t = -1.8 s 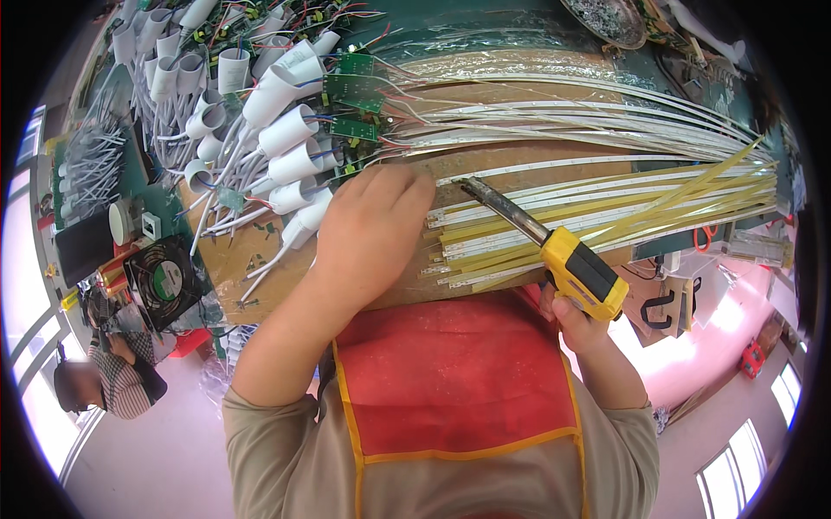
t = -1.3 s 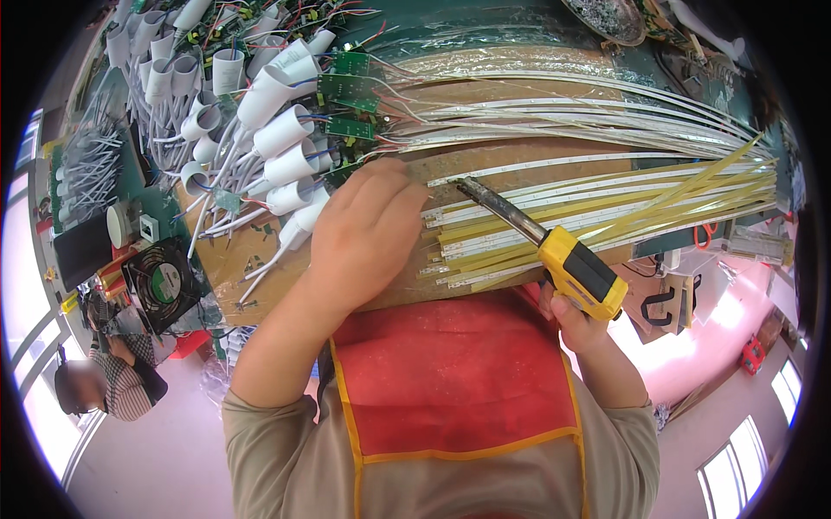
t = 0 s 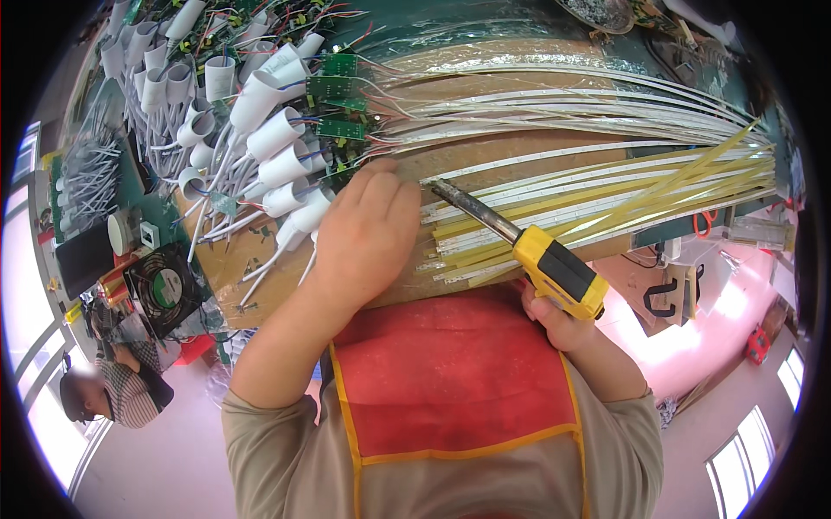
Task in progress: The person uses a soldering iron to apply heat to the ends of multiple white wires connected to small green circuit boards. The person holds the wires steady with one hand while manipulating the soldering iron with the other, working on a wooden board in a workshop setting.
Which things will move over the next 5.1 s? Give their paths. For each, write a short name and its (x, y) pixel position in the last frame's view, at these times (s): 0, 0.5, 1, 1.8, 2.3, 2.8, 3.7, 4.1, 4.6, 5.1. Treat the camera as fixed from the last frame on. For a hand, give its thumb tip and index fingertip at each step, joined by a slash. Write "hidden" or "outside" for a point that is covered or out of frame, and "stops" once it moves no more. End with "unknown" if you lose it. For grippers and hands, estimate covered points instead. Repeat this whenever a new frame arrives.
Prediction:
yellow soldering gun: (541, 256) (543, 255) (560, 252) (561, 255) (561, 254) (561, 254) (544, 257) (555, 260) (598, 238) (598, 232)
right hand: (525, 306)/(529, 280) (526, 306)/(531, 277) (540, 301)/(539, 285) (545, 303)/(544, 258) (544, 301)/(542, 283) (542, 301)/(542, 282) (529, 304)/(532, 282) (535, 307)/(537, 289) (571, 291)/(566, 233) (578, 288)/(570, 226)

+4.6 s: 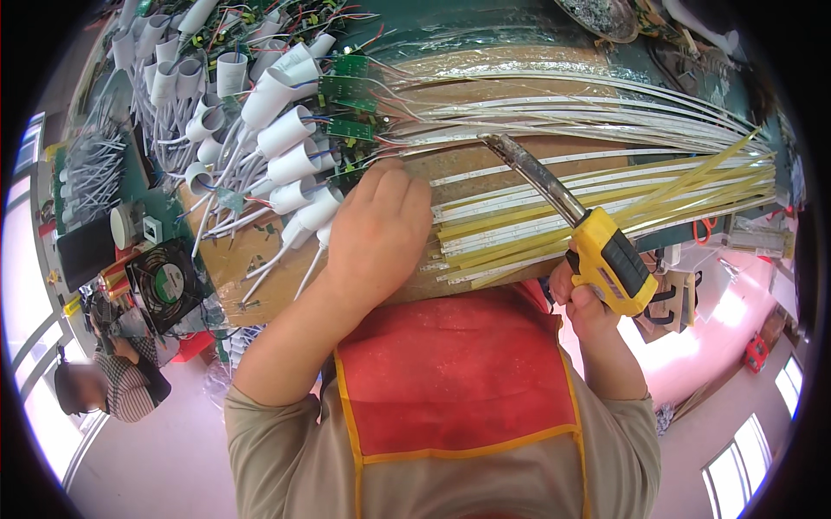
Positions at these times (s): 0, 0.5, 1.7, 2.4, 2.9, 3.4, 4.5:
yellow soldering gun: (599, 243) (598, 237) (620, 240) (655, 246) (627, 251) (628, 262) (549, 275)
white socket with green circuit board: (325, 235) (326, 234) hidden (290, 73) (296, 108) stops
white socket with green circuit board: (200, 179) (200, 179) (200, 179) (200, 179) (200, 178) (73, 273) (293, 268)
long white LED strip: (592, 154) (592, 154) (592, 154) (605, 101) hidden hidden hidden
left hand: (414, 201)/(421, 184) (414, 205)/(419, 186) (371, 256)/(383, 224) (292, 127)/(306, 90) (253, 217)/(257, 184) (74, 326)/(62, 325) (372, 248)/(380, 233)
right hand: (571, 295)/(567, 237) (578, 291)/(571, 230) (598, 291)/(582, 230) (627, 299)/(615, 230) (605, 303)/(586, 236) (601, 313)/(585, 243) (525, 321)/(528, 307)

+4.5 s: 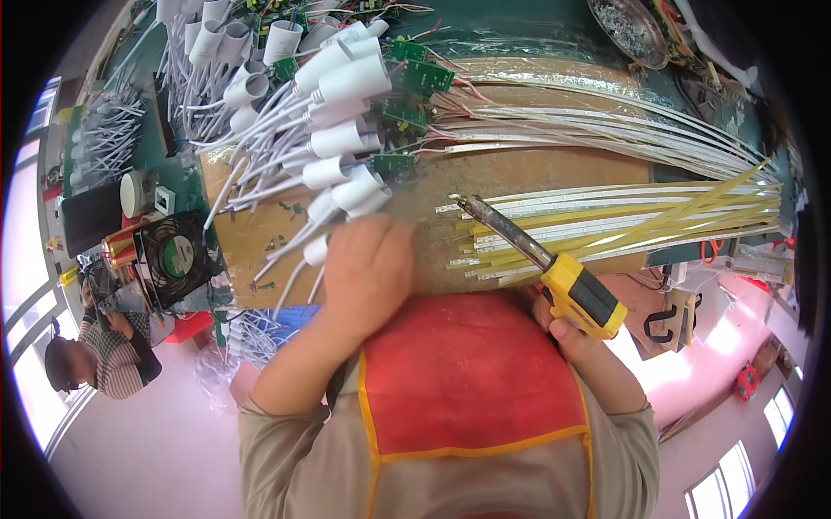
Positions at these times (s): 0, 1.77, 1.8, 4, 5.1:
left hand: (400, 238)/(411, 224) (416, 238)/(431, 221) (417, 237)/(433, 219) (413, 231)/(428, 215) (417, 218)/(424, 210)

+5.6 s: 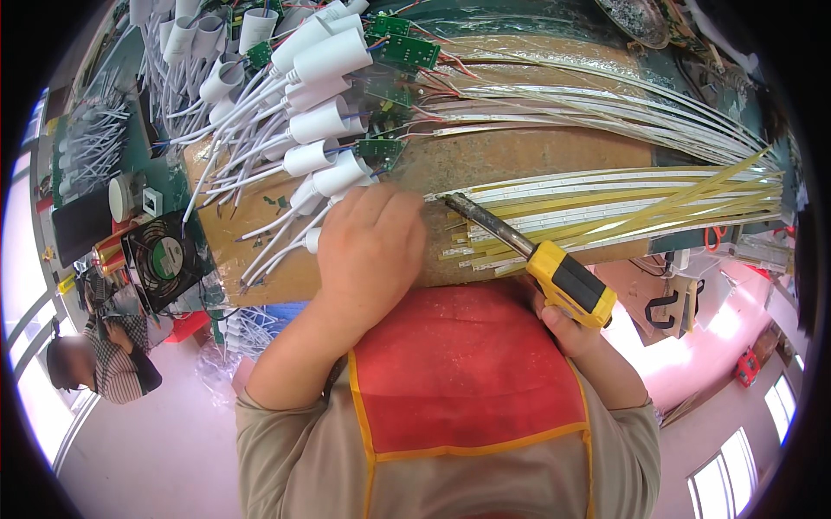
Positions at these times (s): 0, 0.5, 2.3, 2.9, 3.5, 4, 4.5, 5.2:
right hand: (538, 315)/(533, 268) (537, 314)/(537, 295) (533, 316)/(533, 289) (537, 317)/(538, 298) (538, 317)/(536, 294) (538, 317)/(538, 297) (537, 314)/(538, 290) (535, 312)/(537, 289)

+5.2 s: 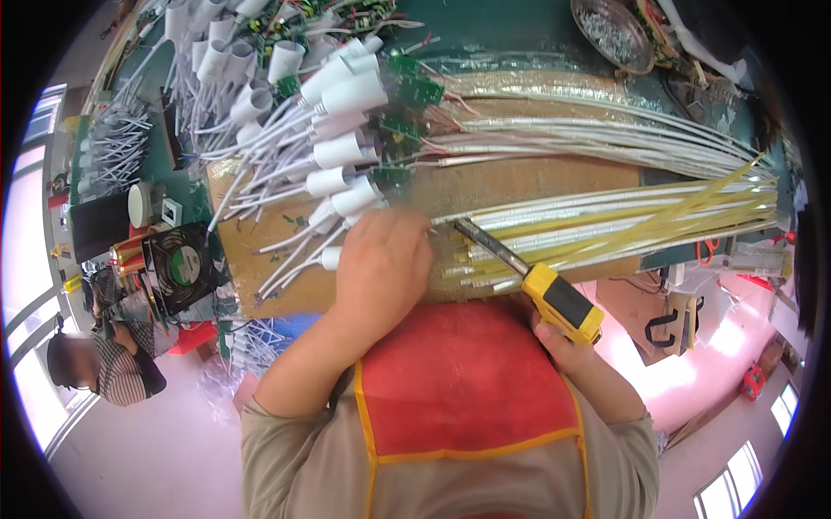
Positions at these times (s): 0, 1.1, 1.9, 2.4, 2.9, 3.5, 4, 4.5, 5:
yellow soldering gun: (545, 287) (540, 287) (551, 286) (600, 263) (597, 258) (598, 259) (607, 255) (642, 260) (626, 255)
white socket with green circuit board: (331, 257) (330, 258) (331, 257) (331, 259) (332, 258) (331, 258) (351, 246) (324, 181) (303, 186)
long white LED strip: (604, 195) (604, 195) (604, 195) (604, 195) (604, 195) (604, 195) (604, 195) (640, 171) (601, 179)
left hand: (420, 236)/(424, 227) (419, 234)/(422, 226) (420, 234)/(424, 226) (421, 233)/(423, 226) (421, 235)/(423, 227) (423, 243)/(423, 227) (374, 269)/(380, 241) (339, 207)/(356, 177) (239, 56)/(209, 27)
right hand: (532, 330)/(534, 308) (527, 332)/(530, 309) (533, 331)/(536, 309) (573, 305)/(570, 274) (570, 299)/(569, 281) (571, 300)/(569, 280) (586, 302)/(579, 247) (616, 307)/(607, 244) (602, 302)/(595, 244)

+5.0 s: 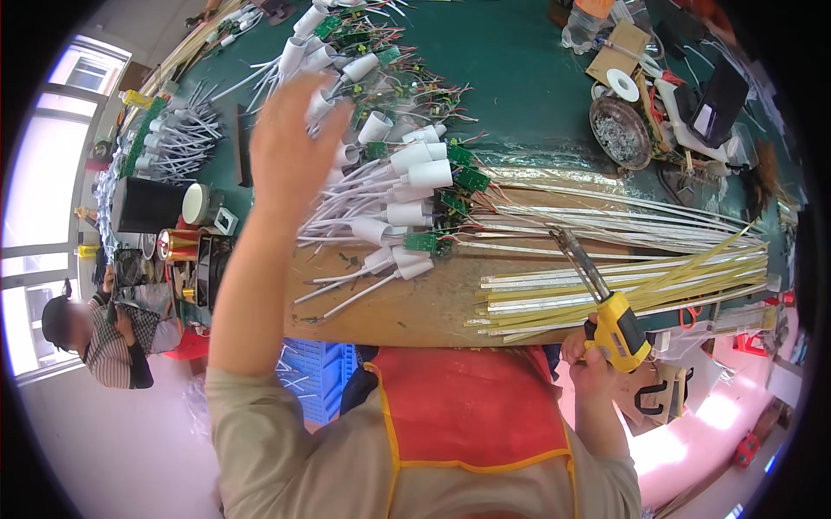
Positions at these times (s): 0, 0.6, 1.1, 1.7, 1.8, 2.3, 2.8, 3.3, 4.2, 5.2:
yellow soldering gun: (614, 318) (614, 329) (588, 329) (592, 327) (591, 326) (581, 342) (558, 352) (554, 355) stops
white socket with green circuit board: (291, 56) (274, 73) (393, 308) (380, 312) (380, 312) (366, 310) (378, 304) (381, 301) (390, 301) (391, 301)
left hand: (346, 112)/(329, 77) (286, 77)/(284, 51) (407, 332)/(412, 310) (490, 370)/(507, 310) (488, 370)/(508, 311) (439, 308)/(442, 290) (451, 294)/(457, 287) (450, 297)/(467, 287) (461, 294)/(475, 285) (461, 294)/(476, 284)
right hand: (592, 355)/(589, 311) (588, 364)/(587, 318) (567, 368)/(565, 323) (570, 365)/(567, 321) (569, 364)/(567, 320) (551, 376)/(549, 352) (536, 384)/(538, 367) (535, 387)/(537, 374) stops

